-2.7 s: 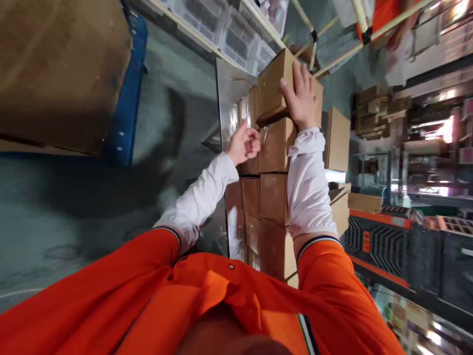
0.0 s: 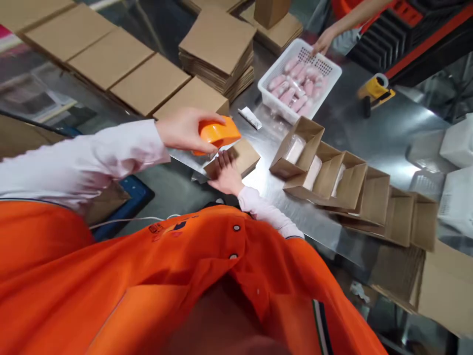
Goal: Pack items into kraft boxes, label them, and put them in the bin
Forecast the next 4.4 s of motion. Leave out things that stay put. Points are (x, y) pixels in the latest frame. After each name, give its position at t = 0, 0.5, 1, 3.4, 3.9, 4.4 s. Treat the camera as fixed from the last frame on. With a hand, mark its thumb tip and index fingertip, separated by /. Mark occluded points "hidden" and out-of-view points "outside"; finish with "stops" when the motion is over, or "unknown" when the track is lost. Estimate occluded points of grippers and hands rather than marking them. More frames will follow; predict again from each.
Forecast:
orange tape dispenser: (217, 134) hidden hidden (174, 160) stops
small kraft box: (235, 162) (222, 168) (225, 168) hidden hidden (240, 157)
right hand: (207, 183)/(214, 159) (198, 184)/(199, 163) (197, 183)/(200, 161) unknown

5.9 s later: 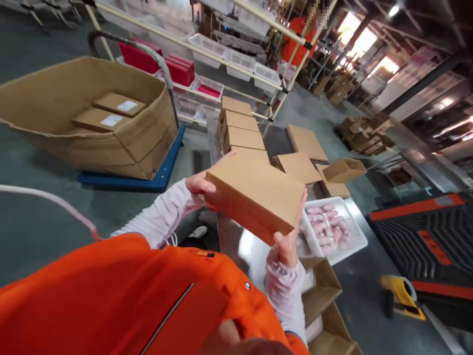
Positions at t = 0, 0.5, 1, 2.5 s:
orange tape dispenser: (218, 200) (218, 200) (218, 200) (206, 252)
small kraft box: (255, 195) (234, 112) (237, 100) hidden
small kraft box: (318, 286) (318, 286) (318, 286) (252, 261)
left hand: (220, 187)/(243, 168) (214, 103)/(221, 106) (224, 104)/(214, 83) (221, 249)/(233, 237)

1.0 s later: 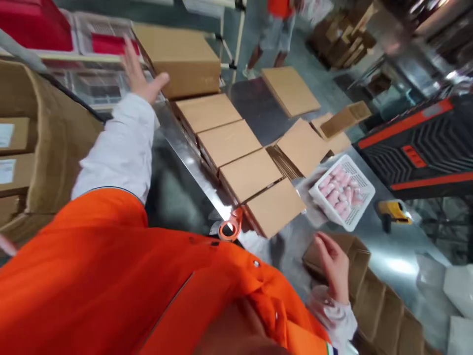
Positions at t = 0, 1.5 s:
orange tape dispenser: (231, 227) (250, 282)
small kraft box: (341, 261) (289, 259)
left hand: (163, 81)/(115, 39) (258, 265)/(262, 245)
right hand: (316, 237)/(315, 232) (272, 261)/(302, 243)

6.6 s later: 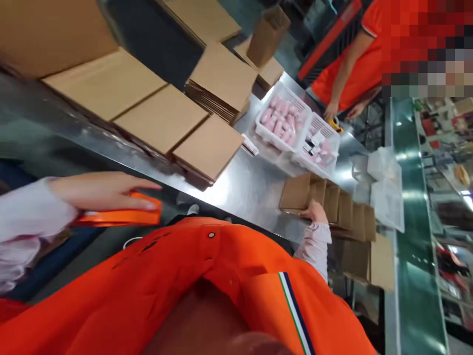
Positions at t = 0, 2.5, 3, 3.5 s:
orange tape dispenser: (122, 212) (292, 180) (282, 173) (272, 191)
small kraft box: (297, 193) (257, 192) (256, 193) (262, 196)
left hand: (153, 204)/(157, 189) (304, 183)/(294, 175) (288, 182)/(279, 178) (268, 201)/(272, 185)
right hand: (302, 215)/(306, 208) (226, 197)/(233, 178) (234, 192)/(234, 176) (272, 186)/(268, 189)

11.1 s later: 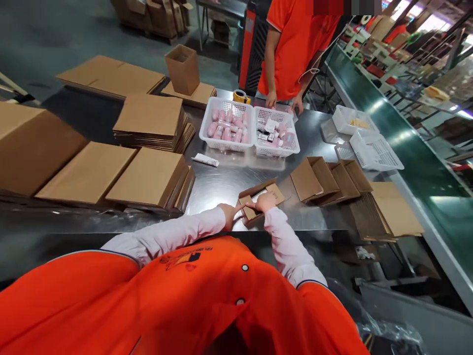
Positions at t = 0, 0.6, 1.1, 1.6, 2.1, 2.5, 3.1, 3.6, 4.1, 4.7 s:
left hand: (227, 229)/(242, 206) (230, 231)/(242, 205) (229, 232)/(242, 204) (229, 231)/(242, 204) (228, 231)/(242, 203) (228, 231)/(243, 203) (228, 230)/(243, 203) (220, 229)/(231, 205) (230, 222)/(239, 190) (234, 219)/(242, 192)

